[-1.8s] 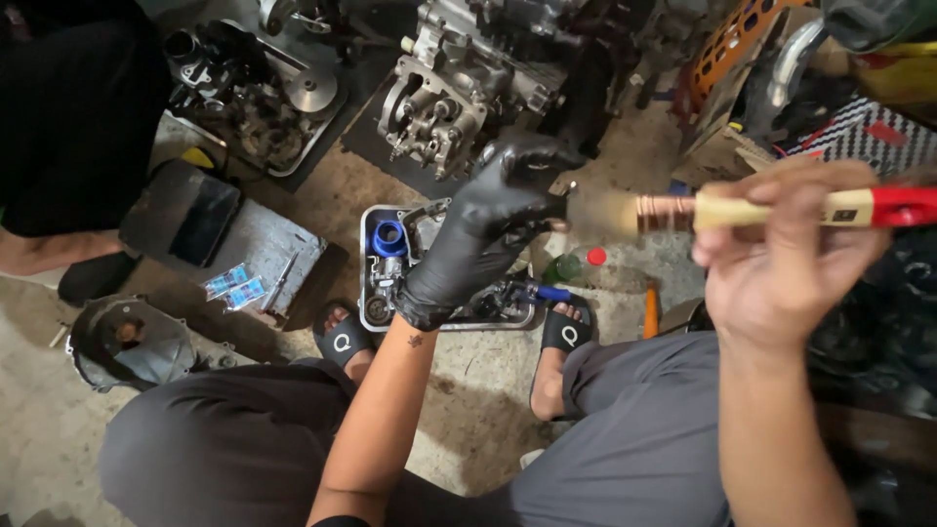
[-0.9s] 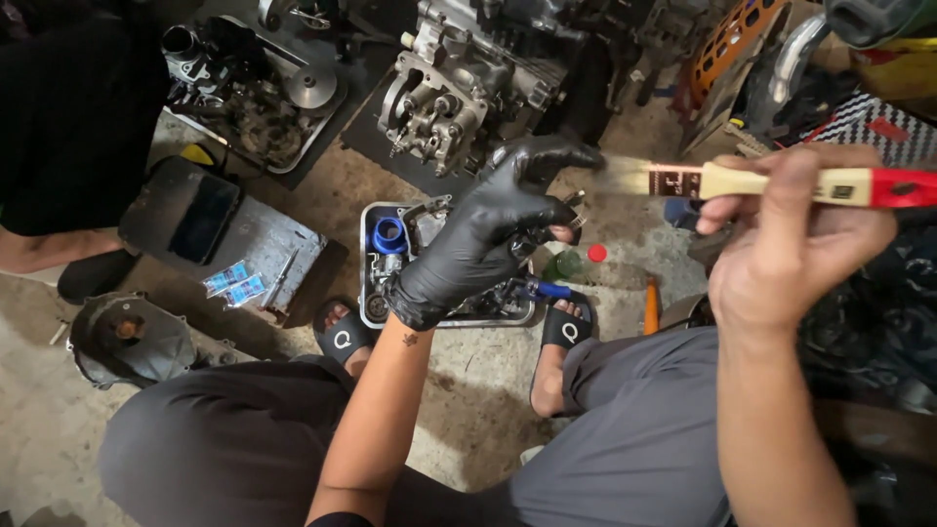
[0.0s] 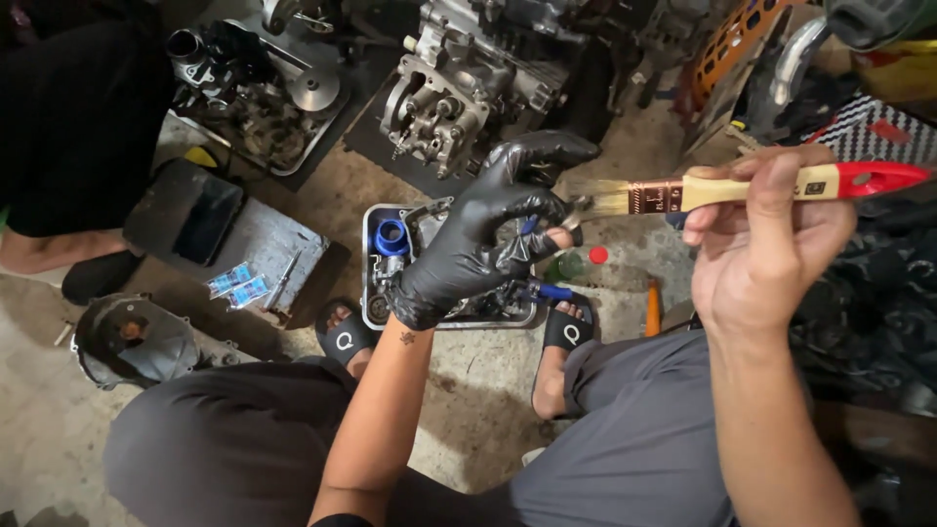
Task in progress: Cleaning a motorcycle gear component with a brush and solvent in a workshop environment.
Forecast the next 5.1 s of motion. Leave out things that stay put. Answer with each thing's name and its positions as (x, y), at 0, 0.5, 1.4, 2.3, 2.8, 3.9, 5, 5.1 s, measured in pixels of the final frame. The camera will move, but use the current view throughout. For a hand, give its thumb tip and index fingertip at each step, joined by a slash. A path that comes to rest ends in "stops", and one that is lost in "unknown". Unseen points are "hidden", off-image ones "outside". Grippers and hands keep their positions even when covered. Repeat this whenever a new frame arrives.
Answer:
paintbrush with red-tipped wooden handle: (750, 189) (763, 222) (703, 252) (710, 254) (708, 235) (609, 285) (680, 269) (673, 284)
small metal gear component: (575, 212) (568, 186) (558, 178) (559, 177) (532, 145) (500, 182) (508, 209) (511, 215)
left hand: (566, 245)/(568, 225) (547, 211)/(568, 199) (555, 197)/(555, 182) (552, 204)/(552, 177) (526, 172)/(518, 162) (476, 183)/(491, 186) (489, 206)/(498, 217) (486, 216)/(495, 216)
right hand: (781, 164)/(770, 171) (766, 211)/(772, 199) (734, 249)/(728, 238) (698, 243)/(695, 240) (733, 247)/(723, 233) (621, 296)/(621, 280) (669, 270)/(670, 266) (644, 291)/(650, 280)

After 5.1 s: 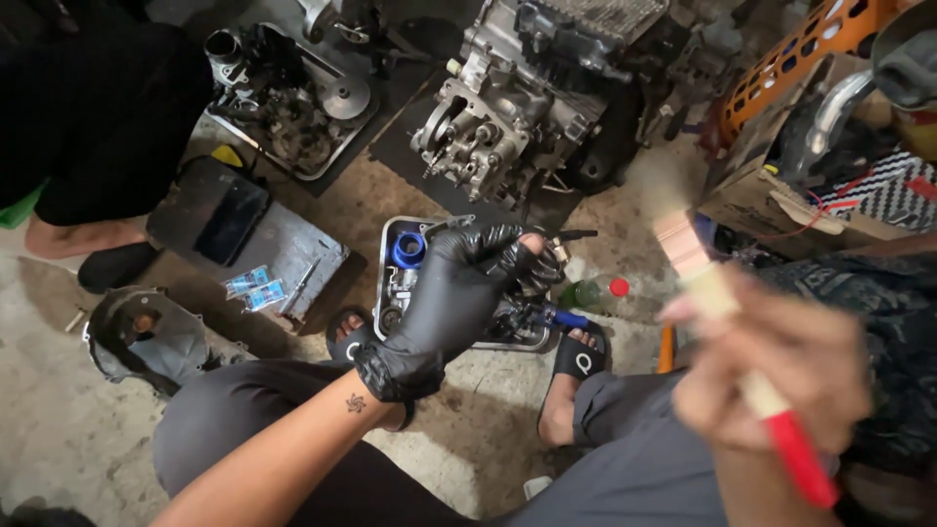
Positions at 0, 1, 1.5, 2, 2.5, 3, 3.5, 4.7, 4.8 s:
paintbrush with red-tipped wooden handle: (732, 337) (679, 323) (675, 331) (666, 342) (651, 355) (667, 326) (654, 346) (672, 325) (671, 327)
small metal gear component: (556, 250) (600, 286) (594, 296) (588, 294) stops
left hand: (531, 249)/(539, 250) (572, 297)/(587, 270) (570, 311)/(577, 280) (561, 308)/(565, 280) (551, 298)/(557, 268) (554, 302)/(560, 270) (546, 292)/(552, 262) (555, 301)/(565, 273) (557, 298)/(563, 269)
right hand: (701, 341)/(707, 330) (611, 320)/(622, 290) (609, 316)/(616, 290) (589, 325)/(604, 297) (596, 309)/(607, 281) (600, 309)/(611, 286) (594, 308)/(603, 287) (604, 313)/(610, 296) (601, 318)/(607, 302)

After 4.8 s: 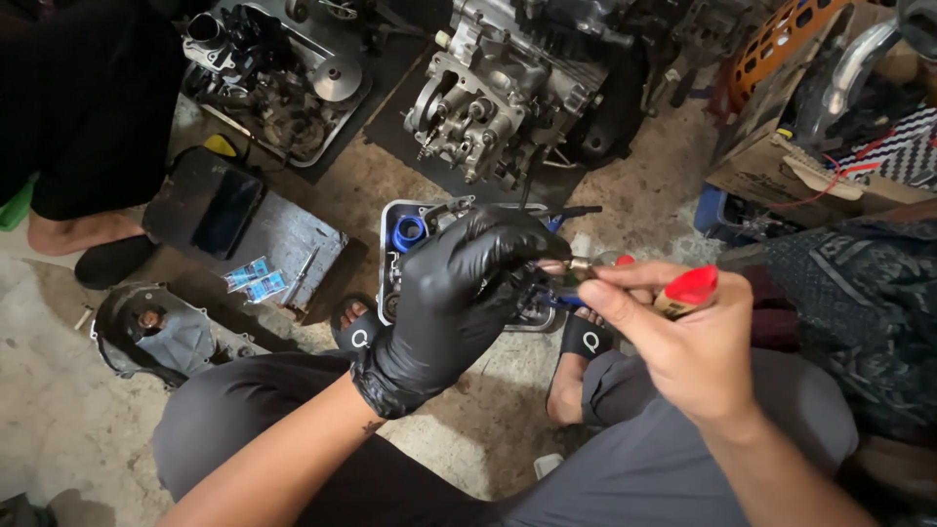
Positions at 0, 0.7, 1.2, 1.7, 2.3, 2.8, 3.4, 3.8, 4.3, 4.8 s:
paintbrush with red-tipped wooden handle: (669, 305) (672, 305) (641, 335) (662, 303) (634, 332) (657, 299) (641, 326) (661, 299) (665, 295) (747, 279)
small metal gear component: (578, 269) (581, 266) (570, 269) (576, 266) (566, 269) (571, 262) (566, 270) (579, 249) (545, 218) (541, 221)
left hand: (547, 278)/(551, 248) (554, 268)/(554, 246) (527, 280)/(542, 241) (550, 277)/(550, 244) (535, 266)/(545, 247) (555, 273)/(548, 241) (536, 272)/(537, 248) (545, 281)/(552, 237) (531, 249)/(545, 215) (513, 256)/(540, 213)
right hand: (596, 296)/(602, 279) (598, 293)/(612, 277) (590, 290)/(593, 264) (593, 298)/(599, 283) (583, 286)/(587, 261) (593, 293)/(599, 282) (576, 294)/(586, 270) (592, 275)/(605, 246) (696, 268)/(639, 258) (817, 278)/(764, 268)

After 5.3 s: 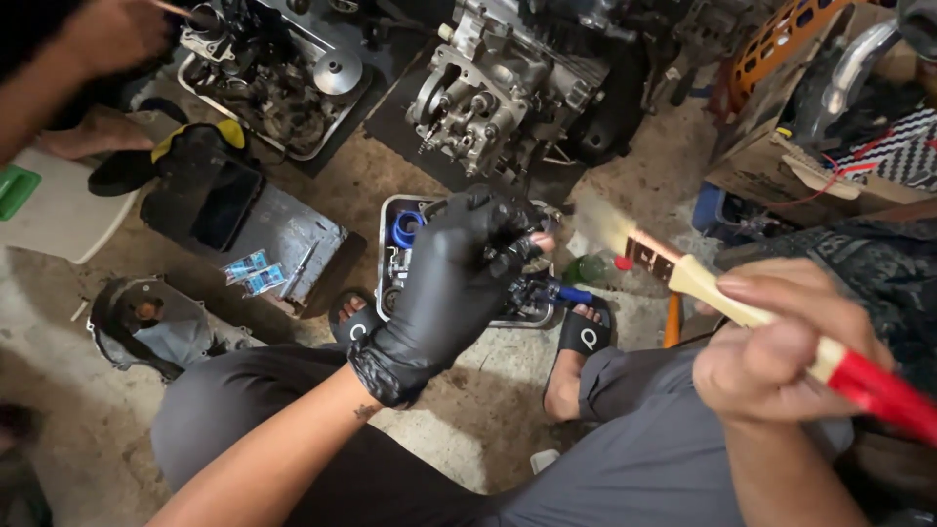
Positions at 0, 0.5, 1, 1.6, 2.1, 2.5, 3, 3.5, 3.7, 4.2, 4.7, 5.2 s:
paintbrush with red-tipped wooden handle: (747, 310) (674, 348) (740, 276) (739, 266) (737, 256) (719, 245) (707, 282) (688, 303) (728, 301) (716, 304) (761, 305) (777, 323)
small metal gear component: (550, 225) (545, 222) (552, 214) (548, 233) (550, 235) (548, 217) (540, 217) (541, 220) (547, 222) (553, 226) (566, 244) (560, 239)
left hand: (533, 249)/(535, 232) (514, 259)/(534, 227) (536, 234)/(543, 216) (519, 264)/(542, 240) (502, 274)/(548, 233) (531, 225)/(538, 212) (535, 230)/(543, 214) (528, 229)/(536, 218) (530, 229)/(540, 227) (538, 232)/(544, 230) (553, 259)/(562, 226) (526, 255)/(543, 222)
right hand: (767, 317)/(749, 292) (672, 335)/(662, 321) (810, 242)/(778, 257) (814, 249)/(791, 248) (778, 245)/(755, 244) (755, 251)/(741, 237) (756, 276)/(732, 264) (729, 298)/(718, 288) (766, 304)/(736, 292) (768, 320)/(718, 296) (844, 317)/(783, 304) (895, 339)/(835, 321)

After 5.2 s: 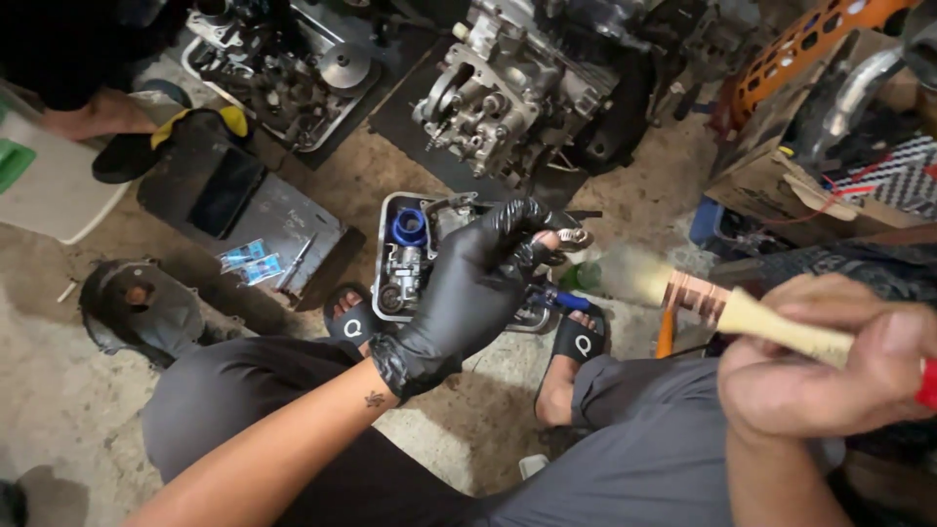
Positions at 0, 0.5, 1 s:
paintbrush with red-tipped wooden handle: (783, 329) (744, 310) (748, 313)
small metal gear component: (572, 237) (561, 247) (554, 217)
left hand: (537, 252)/(557, 219) (549, 260)/(584, 211) (527, 248)/(543, 195)
right hand: (901, 349)/(840, 331) (835, 302)/(772, 301) (820, 333)/(775, 311)

